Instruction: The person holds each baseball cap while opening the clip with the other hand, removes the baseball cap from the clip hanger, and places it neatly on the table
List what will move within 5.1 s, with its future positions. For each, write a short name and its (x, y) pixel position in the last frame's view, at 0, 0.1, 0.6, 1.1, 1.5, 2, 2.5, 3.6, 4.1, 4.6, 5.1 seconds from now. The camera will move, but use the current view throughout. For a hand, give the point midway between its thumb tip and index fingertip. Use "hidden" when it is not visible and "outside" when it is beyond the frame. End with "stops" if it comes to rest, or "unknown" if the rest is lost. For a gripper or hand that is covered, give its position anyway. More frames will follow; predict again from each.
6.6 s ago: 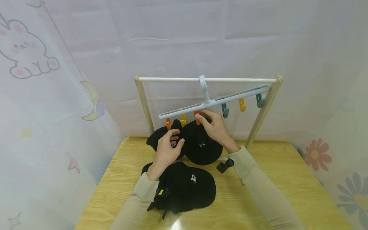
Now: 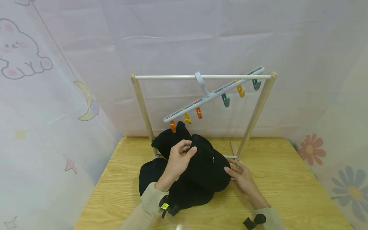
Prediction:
black baseball cap with small white emblem: (208, 164) (209, 164) (209, 167) (208, 169) (207, 171) (204, 173) (203, 177) (203, 182) stops
left hand: (200, 147) (200, 148) (199, 154) (196, 158) (193, 160) (189, 161) (189, 163) (189, 169) (190, 169) (186, 162) (180, 156)
right hand: (229, 165) (230, 165) (232, 164) (231, 164) (230, 166) (228, 168) (224, 171) (225, 177) (225, 174) (220, 161) (215, 152)

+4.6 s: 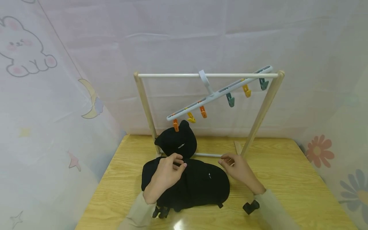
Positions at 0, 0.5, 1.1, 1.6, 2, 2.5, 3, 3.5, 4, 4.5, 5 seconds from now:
left hand: (189, 162) (183, 155) (172, 145) (169, 138) (170, 134) (171, 131) (172, 132) (173, 133) (171, 130) stops
right hand: (223, 161) (219, 152) (213, 147) (201, 140) (194, 134) (184, 127) (177, 123) (175, 123) (173, 119) stops

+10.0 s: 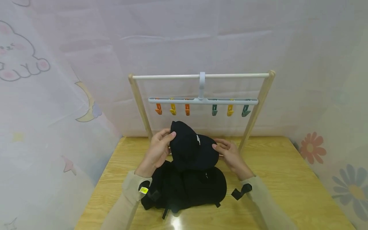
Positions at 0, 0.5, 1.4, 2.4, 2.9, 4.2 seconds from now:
black baseball cap with white lettering: (193, 147) (202, 152) (217, 161) (220, 172) (220, 175) (219, 182)
left hand: (180, 132) (186, 139) (203, 148) (208, 157) (207, 160) (207, 170)
right hand: (217, 143) (228, 147) (239, 155) (241, 164) (241, 168) (240, 176)

